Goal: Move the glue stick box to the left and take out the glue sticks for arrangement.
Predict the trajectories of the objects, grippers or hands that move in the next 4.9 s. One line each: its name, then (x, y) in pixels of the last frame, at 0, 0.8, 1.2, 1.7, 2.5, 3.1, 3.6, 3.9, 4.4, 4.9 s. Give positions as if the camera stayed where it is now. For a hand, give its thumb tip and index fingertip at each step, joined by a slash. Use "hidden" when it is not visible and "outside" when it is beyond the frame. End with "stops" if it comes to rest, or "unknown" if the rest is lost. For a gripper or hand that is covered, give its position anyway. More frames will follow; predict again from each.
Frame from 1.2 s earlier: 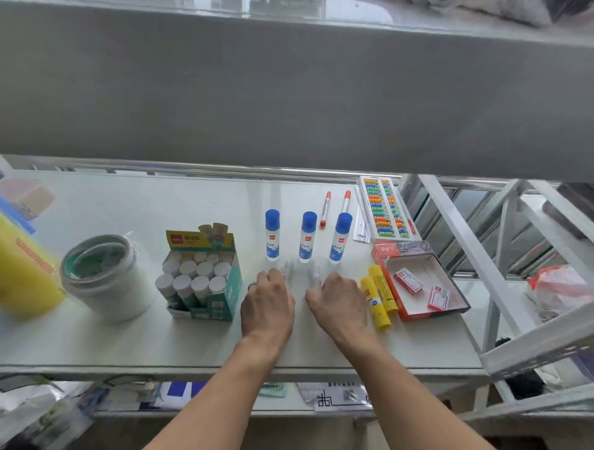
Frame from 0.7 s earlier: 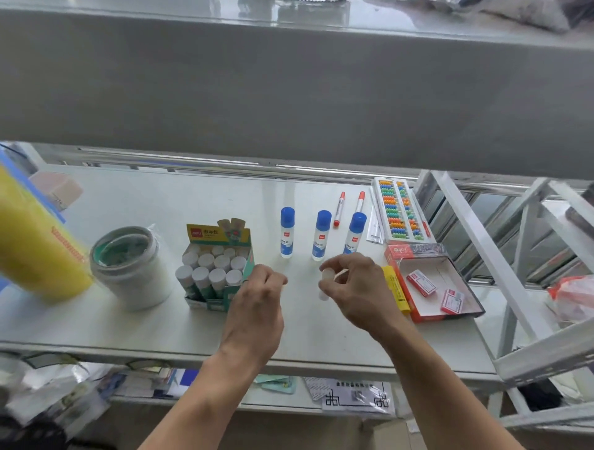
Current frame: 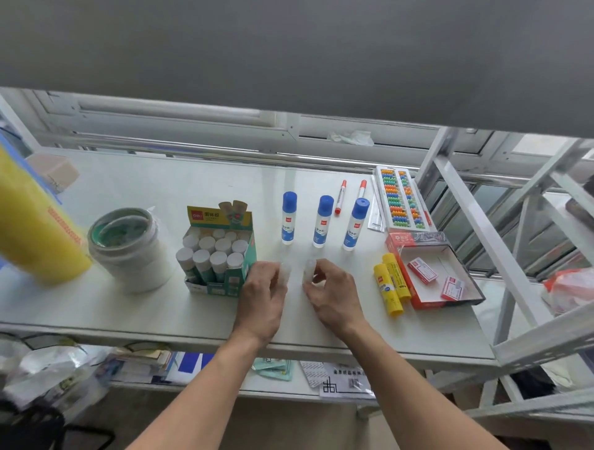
yellow glue stick: (388, 289) (388, 289) (388, 289) (388, 289) (364, 289) (349, 286) (353, 287) (351, 282) (345, 276) (341, 271)
yellow glue stick: (396, 276) (396, 276) (396, 276) (396, 276) (383, 276) (376, 278) (365, 277) (371, 279) (370, 273) (369, 272)
left hand: (286, 277)/(287, 275) (292, 276)/(290, 268) (291, 271)/(287, 262) (331, 314)/(329, 294) (383, 300)/(359, 288) (353, 297)/(339, 285) (346, 293)/(346, 278) (355, 294)/(350, 286) (351, 287)/(346, 275) (347, 287)/(332, 262)
right hand: (305, 269)/(307, 278) (303, 275)/(308, 278) (302, 277)/(307, 278) (393, 280)/(394, 273) (380, 285)/(392, 283) (360, 289)/(371, 282) (351, 291)/(364, 284) (356, 286)/(369, 283) stops

